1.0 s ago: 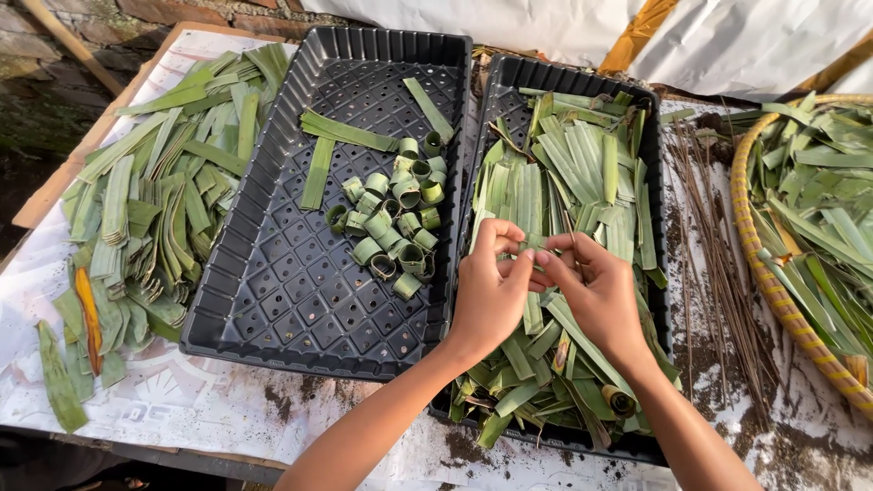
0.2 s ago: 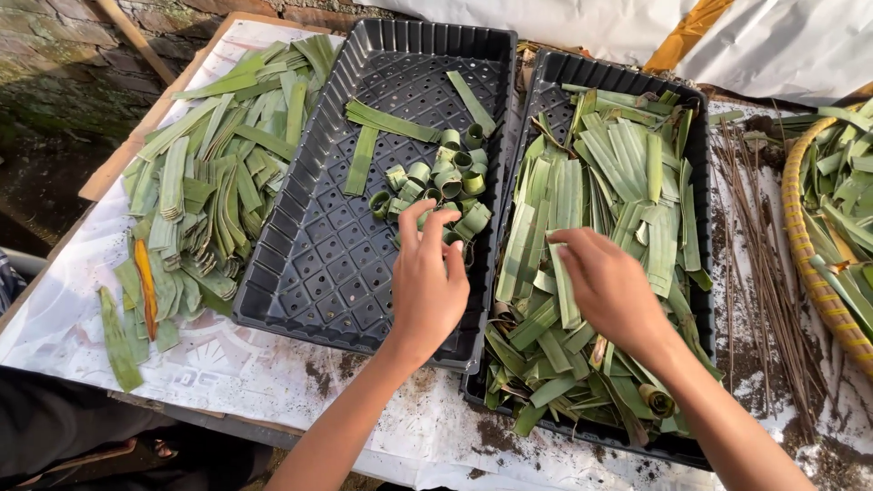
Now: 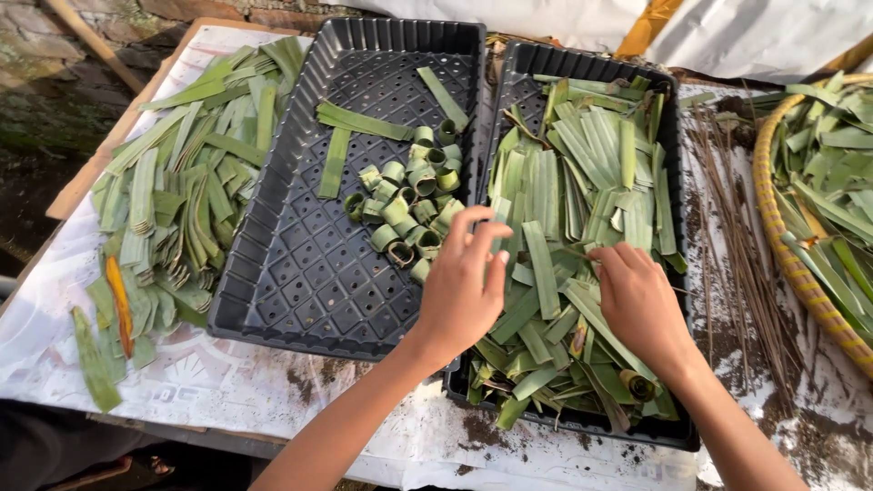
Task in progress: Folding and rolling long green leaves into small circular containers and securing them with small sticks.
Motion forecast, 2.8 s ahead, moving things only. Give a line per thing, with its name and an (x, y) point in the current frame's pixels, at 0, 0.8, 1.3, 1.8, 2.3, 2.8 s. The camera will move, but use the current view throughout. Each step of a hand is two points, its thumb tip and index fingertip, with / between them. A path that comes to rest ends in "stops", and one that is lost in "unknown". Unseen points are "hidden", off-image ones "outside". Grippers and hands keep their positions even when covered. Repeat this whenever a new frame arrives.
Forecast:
long green leaf strip: (542, 269) (542, 269) (562, 251) (565, 253) (578, 246) (556, 267)
left hand: (496, 251)/(505, 237) (522, 252)/(517, 237) (570, 242)/(575, 213) (563, 249)/(575, 250) (567, 239)/(574, 229) (564, 240)/(570, 246)
right hand: (603, 267)/(592, 258) (541, 270)/(548, 227) (570, 210)/(584, 184) (596, 199)/(601, 191) (595, 213)/(582, 210) (599, 221)/(587, 190)

